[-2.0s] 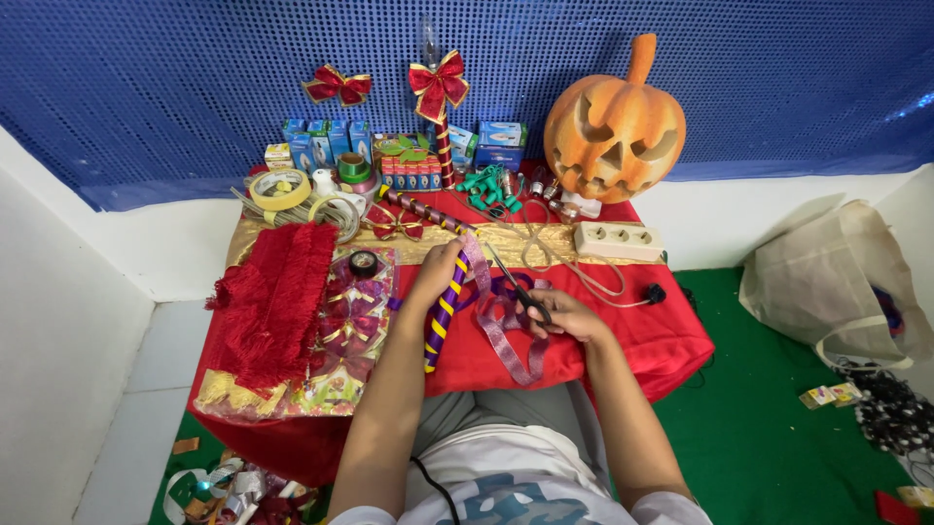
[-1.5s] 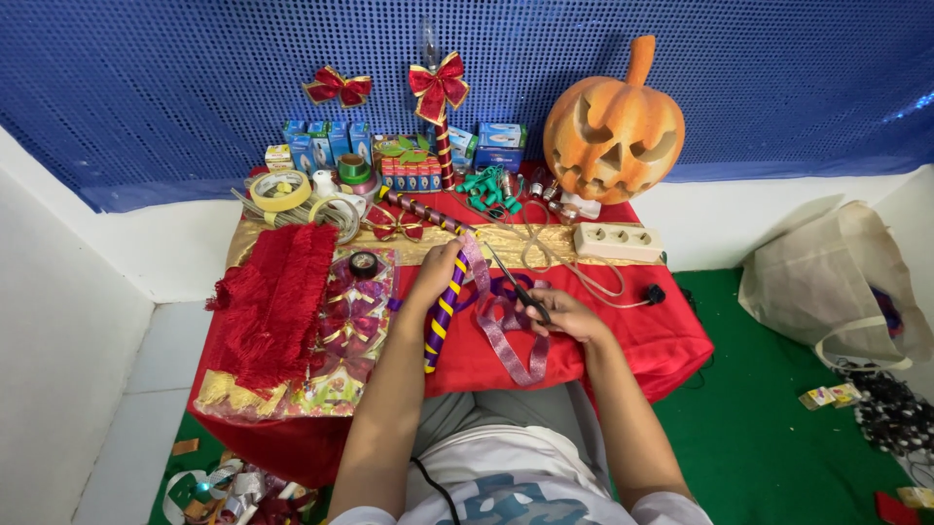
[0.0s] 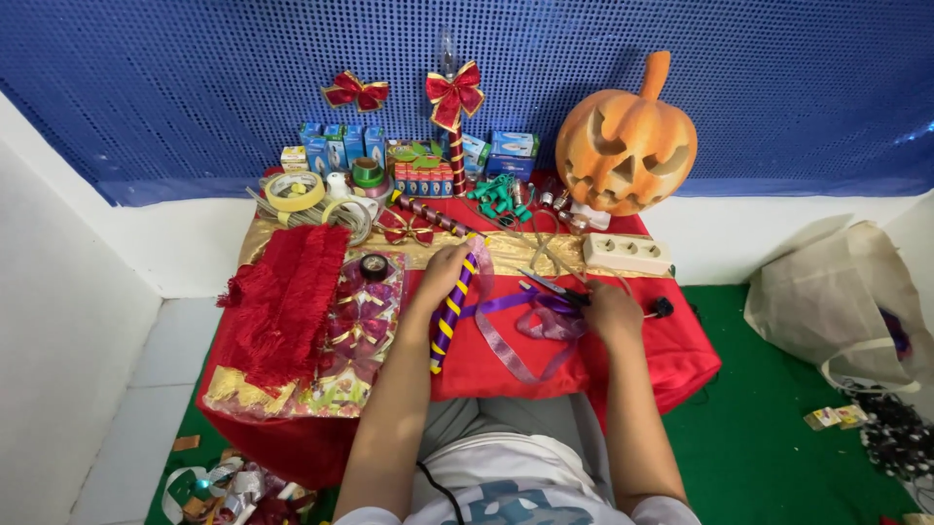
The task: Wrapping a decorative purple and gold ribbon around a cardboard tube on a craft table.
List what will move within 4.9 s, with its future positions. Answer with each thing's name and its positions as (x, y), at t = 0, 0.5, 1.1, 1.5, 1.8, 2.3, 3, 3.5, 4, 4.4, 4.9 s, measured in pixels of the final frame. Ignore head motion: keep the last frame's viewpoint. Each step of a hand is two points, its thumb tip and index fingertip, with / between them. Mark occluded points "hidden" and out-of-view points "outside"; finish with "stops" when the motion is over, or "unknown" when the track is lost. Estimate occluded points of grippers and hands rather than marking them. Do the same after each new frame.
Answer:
purple and gold striped tube: (452, 308) (463, 313) (464, 318) (470, 320) (471, 319) (472, 323) (475, 324) (480, 325) (477, 336) stops
left hand: (469, 247)/(475, 260) (489, 259)/(486, 275) (497, 265)/(490, 284) (502, 268)/(492, 284) (502, 269)/(494, 283) (483, 275)/(490, 278) (502, 263)/(498, 269) (514, 286)/(515, 274) (518, 277)/(513, 277) (516, 277)/(511, 283) (498, 278)/(501, 290)
right hand: (588, 309)/(587, 287) (583, 308)/(581, 288) (535, 277)/(531, 272) (527, 254)/(520, 251) (508, 274)/(505, 253) (513, 280)/(509, 260) (516, 283)/(511, 261) (524, 280)/(516, 256) (521, 281)/(513, 261) (516, 284)/(507, 267) (510, 293)/(501, 268)

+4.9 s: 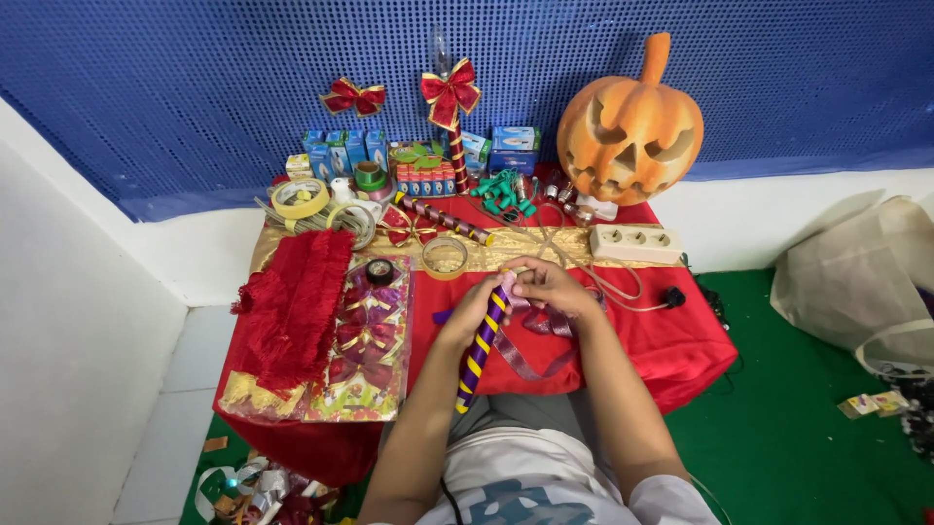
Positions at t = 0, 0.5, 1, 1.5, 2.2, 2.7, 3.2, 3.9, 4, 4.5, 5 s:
left hand: (502, 276)/(506, 288) (497, 273)/(499, 288) (495, 275)/(499, 287) (473, 269)/(477, 290) (490, 277)/(492, 292) (493, 279)/(495, 288) (496, 281)/(495, 283) (490, 279)/(493, 283) (488, 279)/(492, 283) (471, 273)/(489, 282) (469, 274)/(490, 277)
right hand: (514, 290)/(504, 265) (513, 287)/(503, 264) (510, 291)/(498, 265) (533, 259)/(529, 254) (528, 275)/(530, 274) (536, 257)/(534, 254) (525, 284)/(523, 285) (519, 281)/(516, 280) (520, 282)/(516, 281) (531, 281)/(530, 281) (503, 304)/(501, 303)

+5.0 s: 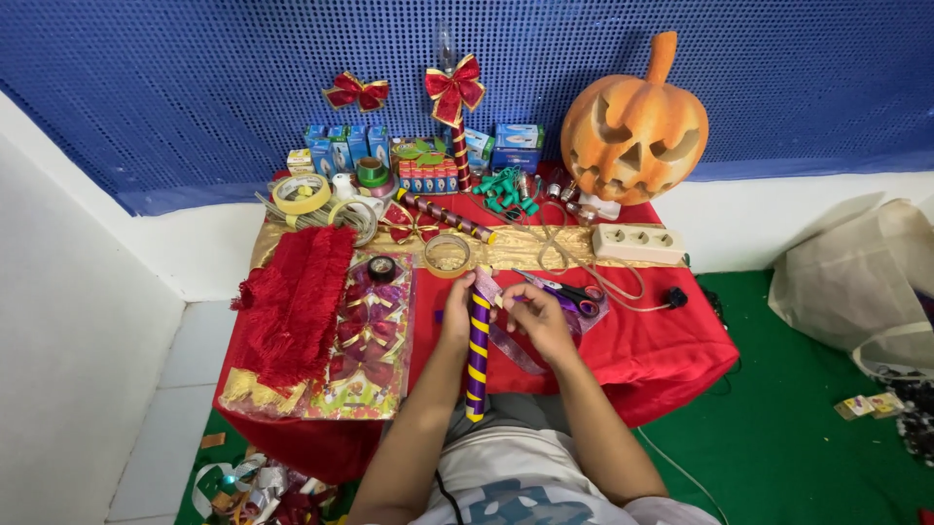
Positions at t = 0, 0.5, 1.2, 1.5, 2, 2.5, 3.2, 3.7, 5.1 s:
left hand: (471, 271)/(492, 274) (469, 275)/(491, 275) (467, 277)/(482, 269) (484, 276)/(491, 274) (493, 275)/(496, 268) (488, 277)/(494, 267) (496, 279)/(495, 275) stops
right hand: (505, 300)/(503, 300) (509, 288)/(504, 287) (515, 282)/(510, 282) (534, 278)/(533, 277) (523, 286)/(518, 284) (514, 285)/(508, 284) (513, 277)/(514, 278) stops

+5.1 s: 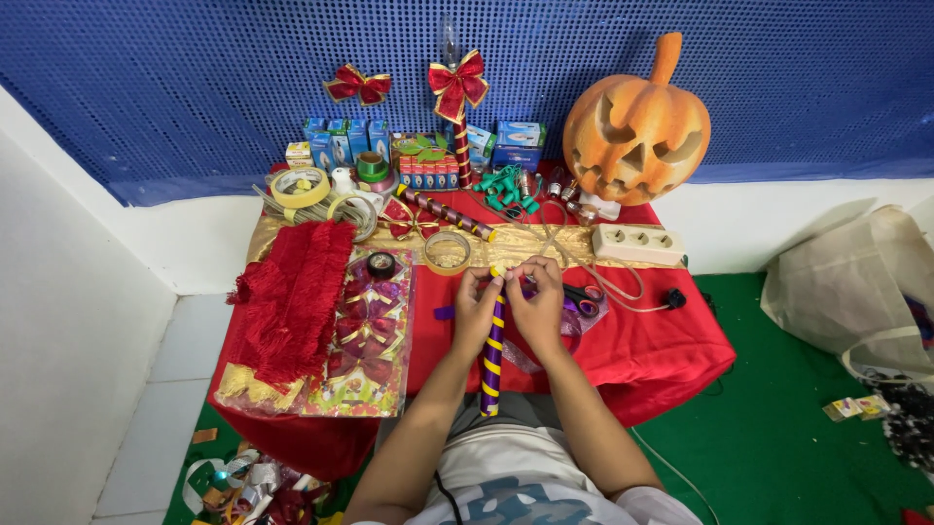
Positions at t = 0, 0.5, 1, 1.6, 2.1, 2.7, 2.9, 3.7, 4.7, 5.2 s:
left hand: (499, 278)/(495, 272) (499, 279)/(497, 276) (501, 279)/(499, 276) (501, 282)/(502, 278) (507, 284)/(505, 278) (513, 289)/(506, 279) (518, 292)/(510, 281) (524, 297)/(515, 282) (518, 292)/(512, 279) (517, 292)/(510, 279)
right hand: (509, 274)/(514, 277) (507, 274)/(515, 273) (510, 276)/(506, 274) (523, 287)/(504, 281) (516, 286)/(507, 281) (516, 285)/(513, 279) (521, 286)/(518, 280) (527, 283)/(524, 286) (520, 287)/(519, 283) (517, 281)/(516, 283)

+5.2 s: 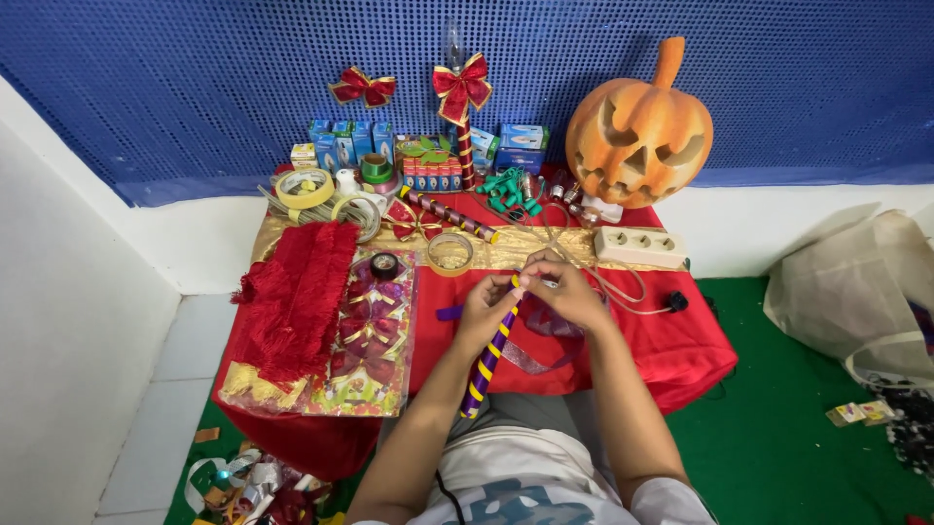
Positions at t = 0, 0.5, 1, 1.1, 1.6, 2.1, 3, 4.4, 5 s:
purple and gold striped tube: (492, 347) (493, 348) (493, 348) (493, 348) (493, 348) (494, 348) (488, 341) (497, 327) (496, 325)
left hand: (520, 293)/(513, 280) (521, 294)/(515, 281) (522, 295)/(514, 282) (523, 296)/(514, 282) (525, 297)/(516, 282) (521, 294)/(515, 281) (501, 279)/(506, 275) (519, 291)/(497, 257) (508, 285)/(503, 260)
right hand: (520, 282)/(520, 284) (531, 282)/(528, 273) (530, 289)/(525, 283) (529, 290)/(525, 284) (527, 291)/(524, 286) (526, 293)/(523, 285) (510, 290)/(509, 265) (524, 274)/(524, 266) (525, 274)/(525, 275)

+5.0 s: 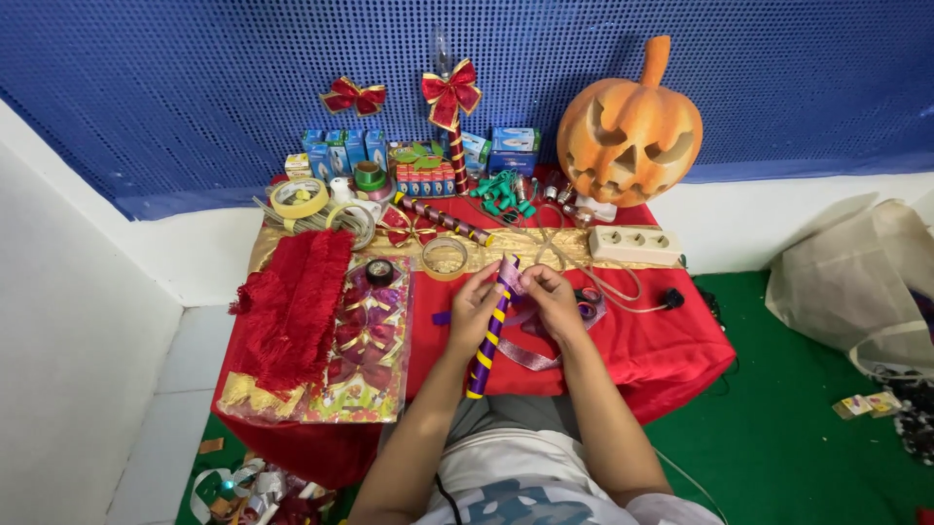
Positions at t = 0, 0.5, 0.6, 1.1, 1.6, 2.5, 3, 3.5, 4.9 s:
left hand: (502, 288)/(496, 263) (501, 287)/(496, 268) (501, 286)/(497, 269) (502, 283)/(502, 264) (512, 293)/(500, 265) (505, 288)/(497, 267) (505, 291)/(498, 267) (514, 297)/(501, 266) (496, 306)/(482, 278)

